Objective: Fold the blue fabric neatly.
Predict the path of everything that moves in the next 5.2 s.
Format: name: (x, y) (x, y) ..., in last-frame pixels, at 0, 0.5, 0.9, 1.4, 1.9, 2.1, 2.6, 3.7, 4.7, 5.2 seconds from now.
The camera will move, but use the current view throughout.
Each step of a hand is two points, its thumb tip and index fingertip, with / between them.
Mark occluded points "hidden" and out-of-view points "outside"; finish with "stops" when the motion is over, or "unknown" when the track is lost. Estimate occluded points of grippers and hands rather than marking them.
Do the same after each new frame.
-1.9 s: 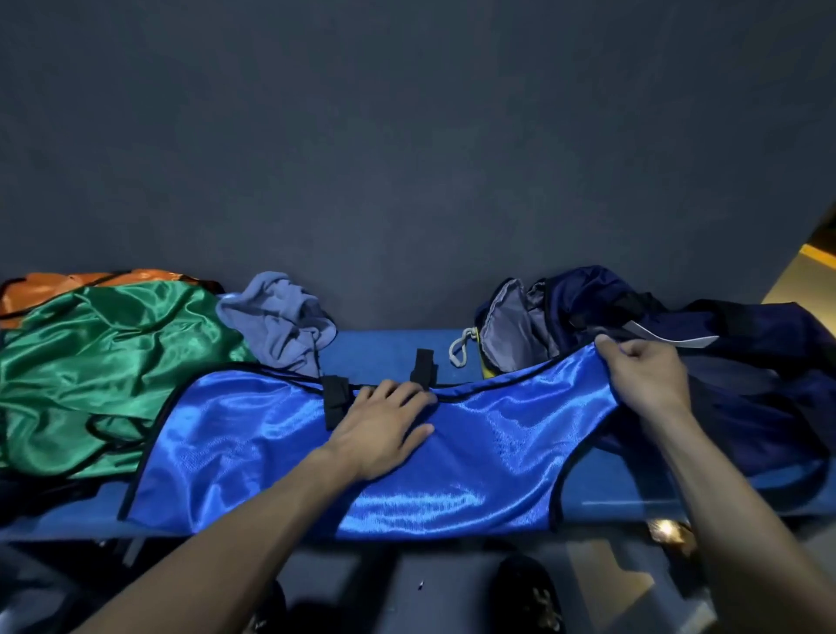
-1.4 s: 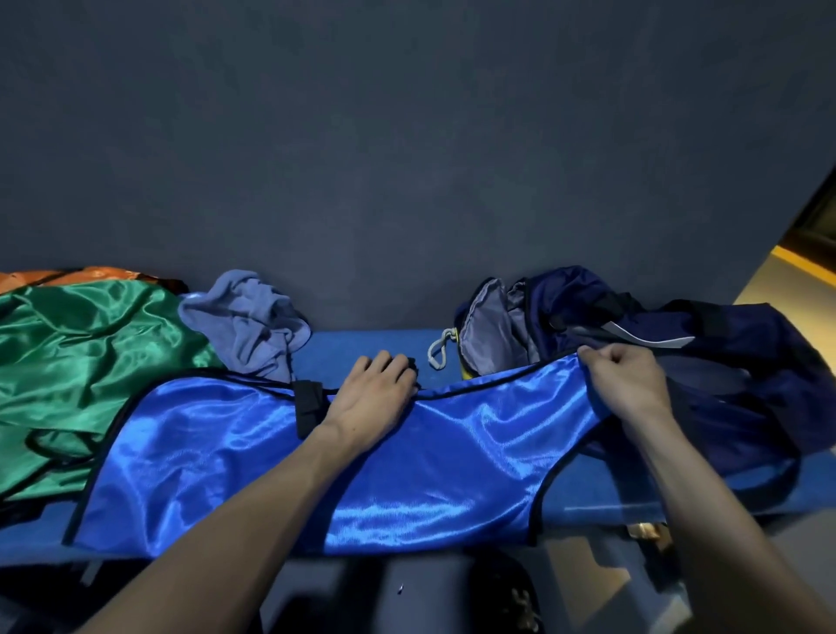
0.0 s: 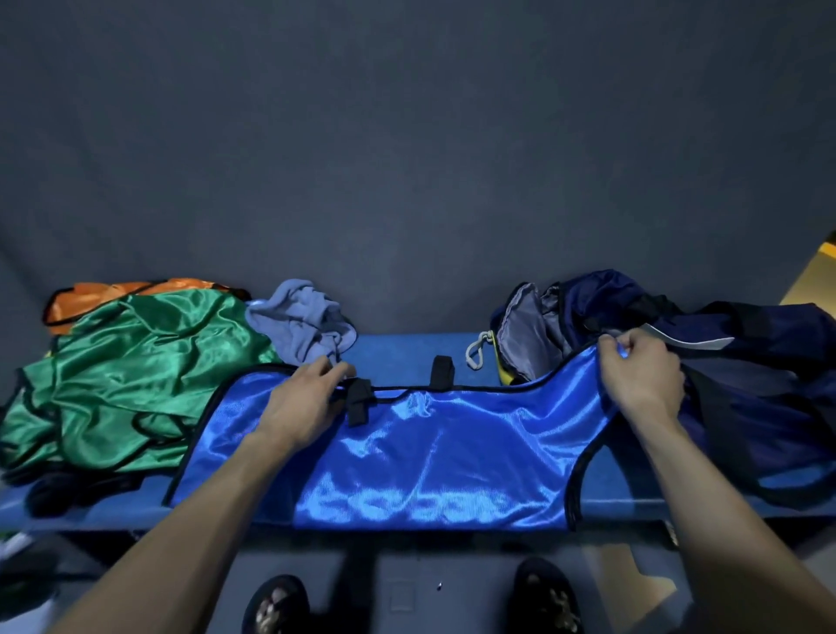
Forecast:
blue satin bib with black trim: (411, 457) (417, 458) (431, 470) (457, 466) (457, 464) (445, 467) (354, 472) (372, 469) (375, 467) (378, 462)
left hand: (343, 398)/(348, 372) (340, 365)/(334, 366) (445, 450)/(454, 425) (455, 412)/(461, 394) (452, 417)/(480, 386) (422, 418)/(432, 412) (308, 405)/(338, 408) (296, 383)/(296, 422) (287, 386)/(279, 386) (275, 391)/(274, 390)
right hand: (612, 338)/(615, 360) (616, 336)/(620, 358) (634, 343)/(634, 364) (682, 339)/(684, 361) (665, 317)/(666, 339) (561, 289)/(573, 316) (323, 335)/(331, 350) (385, 403)/(402, 411) (437, 398)/(456, 392) (449, 388)/(447, 398)

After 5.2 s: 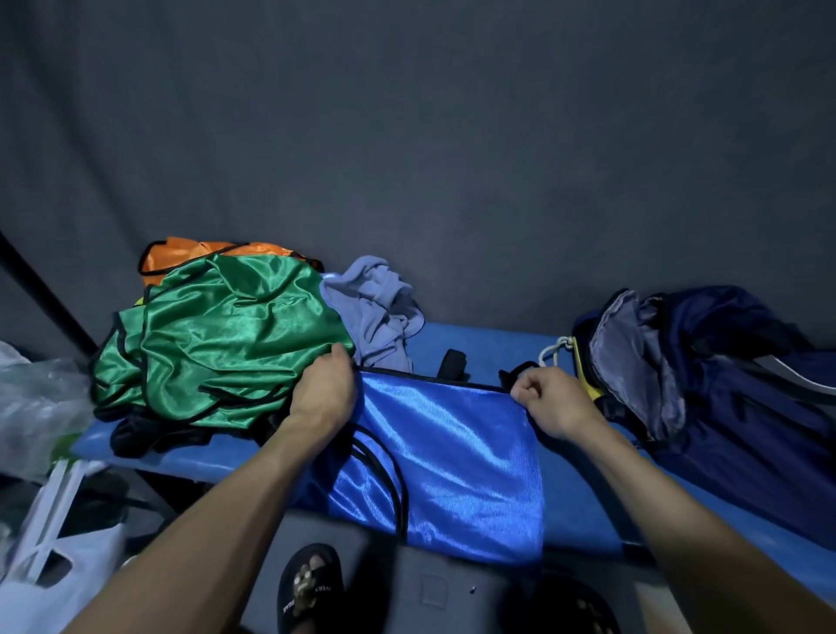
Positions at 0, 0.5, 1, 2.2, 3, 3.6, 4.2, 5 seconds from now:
blue satin bib with black trim: (438, 460) (434, 465) (452, 452) (458, 437) (476, 452) (493, 442) (405, 443) (415, 431)
left hand: (341, 368)/(341, 367) (426, 394)/(423, 377) (446, 471)/(447, 404) (365, 372)/(350, 387) (488, 432)/(483, 376) (494, 457)/(497, 395) (385, 344)/(400, 352) (403, 393)/(391, 390)
right hand: (523, 394)/(521, 406) (511, 383)/(548, 383) (509, 379)/(524, 395) (540, 403)/(580, 366) (534, 407)/(549, 433) (528, 401)/(526, 389) (358, 407)/(394, 346) (429, 526)/(418, 492)

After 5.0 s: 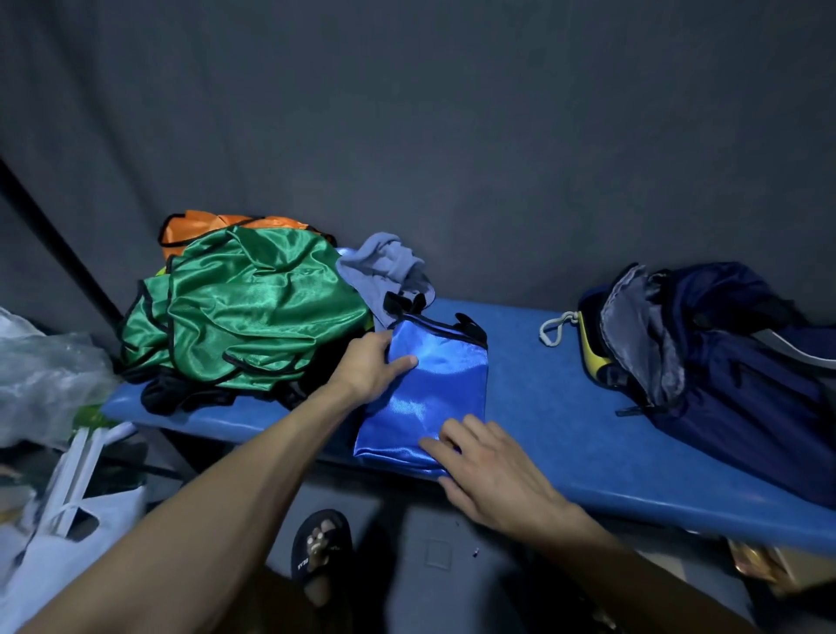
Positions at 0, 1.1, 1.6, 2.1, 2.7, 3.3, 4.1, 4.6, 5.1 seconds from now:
blue satin bib with black trim: (428, 395) (429, 379) (437, 376) (506, 398) (472, 375) stops
left hand: (417, 360)/(405, 359) (390, 440)/(407, 405) (403, 387)/(402, 393) (457, 288)/(439, 309) (446, 306)/(438, 297) (440, 417)/(442, 404) (462, 409)/(454, 403) (461, 405)/(455, 405) (437, 399)/(426, 394)
right hand: (442, 479)/(432, 449) (462, 428)/(444, 413) (500, 387)/(485, 382) (542, 303)/(529, 294) (502, 347)/(509, 336) (501, 433)/(512, 420) (514, 424)/(521, 415) (527, 410)/(533, 413) (534, 452)/(523, 429)

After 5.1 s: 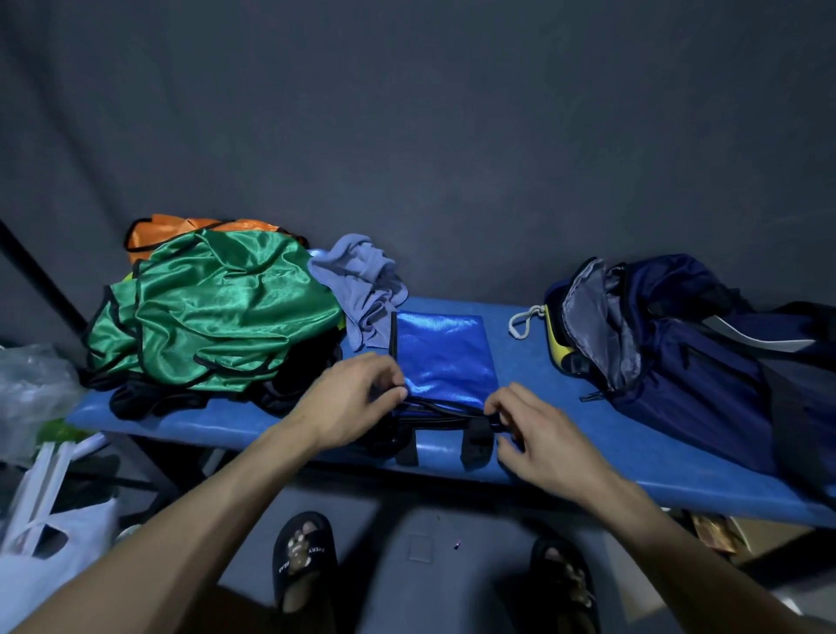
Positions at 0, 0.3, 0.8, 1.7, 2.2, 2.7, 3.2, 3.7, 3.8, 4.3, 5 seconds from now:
left hand: (408, 391)/(398, 387) (392, 452)/(372, 430) (408, 494)/(393, 445) (416, 414)/(401, 417) (407, 379)/(391, 382) (415, 374)/(400, 390) (414, 383)/(399, 405) (408, 349)/(389, 376) (410, 345)/(388, 371) (408, 338)/(401, 343) (415, 321)/(419, 334)
right hand: (502, 437)/(490, 416) (481, 465)/(482, 425) (476, 459)/(481, 446) (485, 410)/(487, 415) (461, 381)/(468, 381) (455, 412)/(460, 391) (482, 397)/(471, 396) (470, 340)/(478, 357) (471, 341)/(478, 353) stops

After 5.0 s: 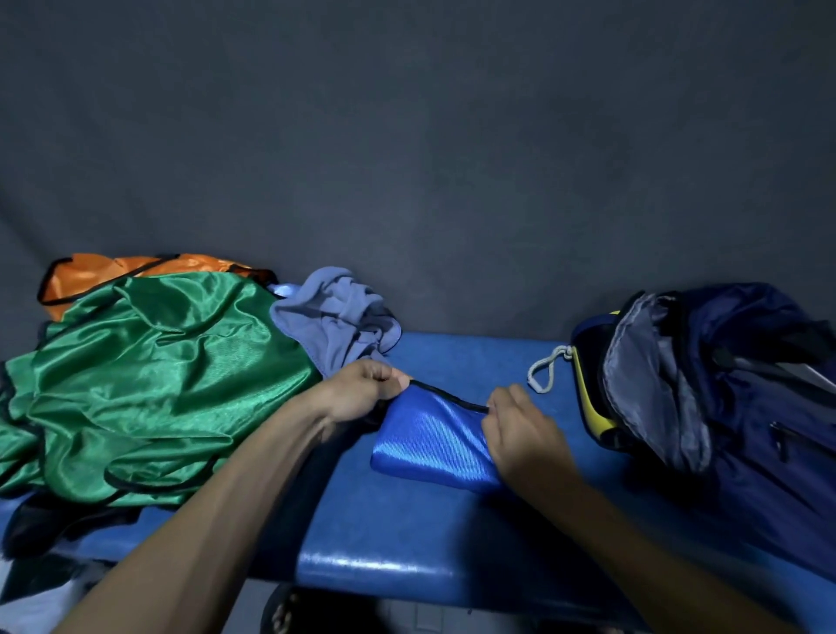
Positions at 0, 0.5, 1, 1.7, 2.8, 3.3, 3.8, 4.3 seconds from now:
blue satin bib with black trim: (441, 441) (443, 441) (458, 442) (461, 445) (462, 448) (463, 446) (467, 447) (452, 453)
left hand: (408, 381)/(413, 399) (395, 379)/(412, 390) (438, 394)/(439, 402) (440, 396)/(446, 397) (455, 389)/(447, 400) (454, 391)/(446, 403) (476, 400)/(476, 392) (453, 414)/(456, 392)
right hand: (487, 407)/(498, 419) (499, 403)/(499, 420) (499, 391)/(505, 408) (484, 397)/(500, 413) (487, 400)/(504, 406) (490, 406)/(502, 410) (484, 401)/(514, 402) (481, 450)/(479, 397)

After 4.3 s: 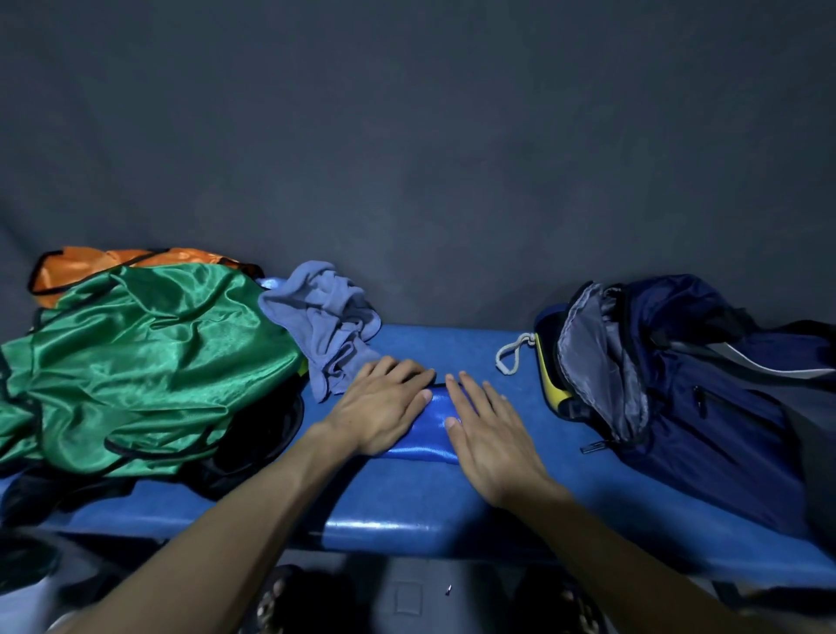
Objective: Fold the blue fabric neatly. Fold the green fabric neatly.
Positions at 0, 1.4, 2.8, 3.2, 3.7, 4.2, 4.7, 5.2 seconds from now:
blue satin bib with black trim: (428, 425) (442, 375) (450, 332) (440, 333) (437, 334) (446, 334) stops
green satin bib with black trim: (148, 366) (148, 366) (148, 366) (148, 366) (148, 366) (148, 366) (158, 367) (207, 362)
left hand: (429, 389)/(431, 374) (397, 357)/(381, 371) (429, 326)/(421, 307) (422, 324)/(413, 311) (404, 331)/(402, 304) (417, 337)/(406, 306) (230, 411)/(211, 350) (136, 256)/(144, 267)
right hand: (454, 418)/(452, 375) (472, 339)/(467, 338) (452, 337)/(464, 313) (443, 346)/(455, 320) (439, 345)/(462, 312) (444, 347)/(466, 312) (365, 365)/(378, 330) (293, 437)/(318, 356)

